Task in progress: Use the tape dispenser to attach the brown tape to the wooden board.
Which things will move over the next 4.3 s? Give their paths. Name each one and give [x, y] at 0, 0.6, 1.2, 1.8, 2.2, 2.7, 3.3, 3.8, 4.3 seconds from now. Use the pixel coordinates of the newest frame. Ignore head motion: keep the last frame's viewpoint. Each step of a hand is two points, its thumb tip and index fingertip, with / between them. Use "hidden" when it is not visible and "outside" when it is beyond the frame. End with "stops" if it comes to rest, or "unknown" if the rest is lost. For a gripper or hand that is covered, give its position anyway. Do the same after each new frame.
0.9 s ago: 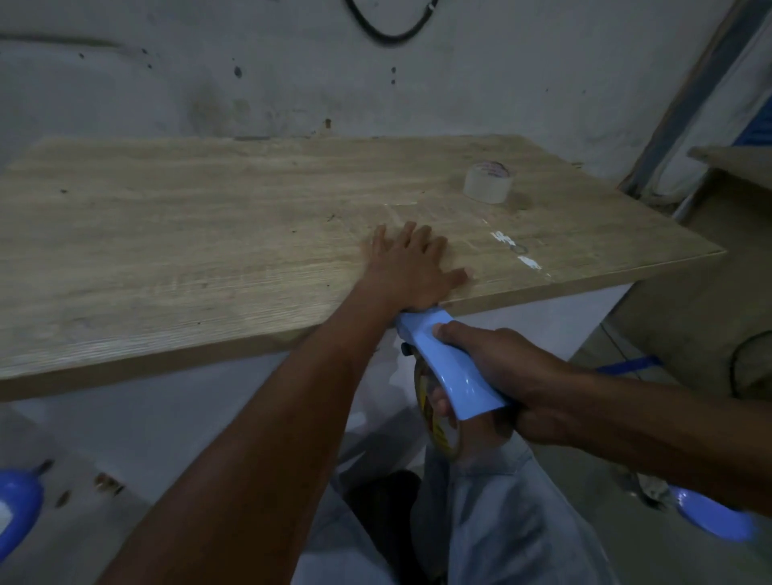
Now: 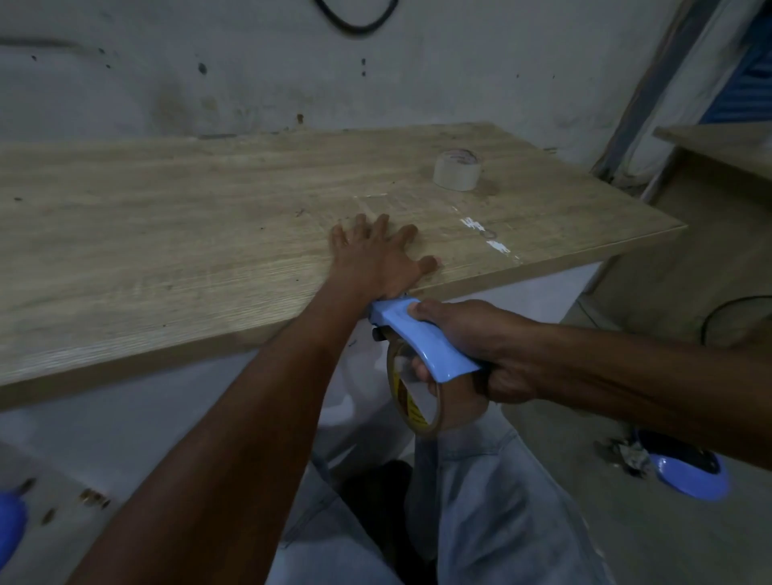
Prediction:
blue tape dispenser with brown tape roll: [428, 359] [431, 361] [432, 372] [463, 339] [446, 198] [391, 189] [389, 181] stops
left hand: [436, 258]/[412, 225] [436, 258]/[411, 227] [437, 257]/[402, 216] [418, 243]/[382, 209] [385, 227]/[361, 213] [303, 209]/[275, 200] stops
right hand: [406, 307]/[408, 344] [410, 307]/[415, 347] [411, 325]/[415, 361] [437, 292]/[432, 329] [429, 214]/[452, 221] [387, 195]/[398, 195] [382, 211]/[376, 194] [380, 214]/[376, 189] [378, 218]/[374, 191]

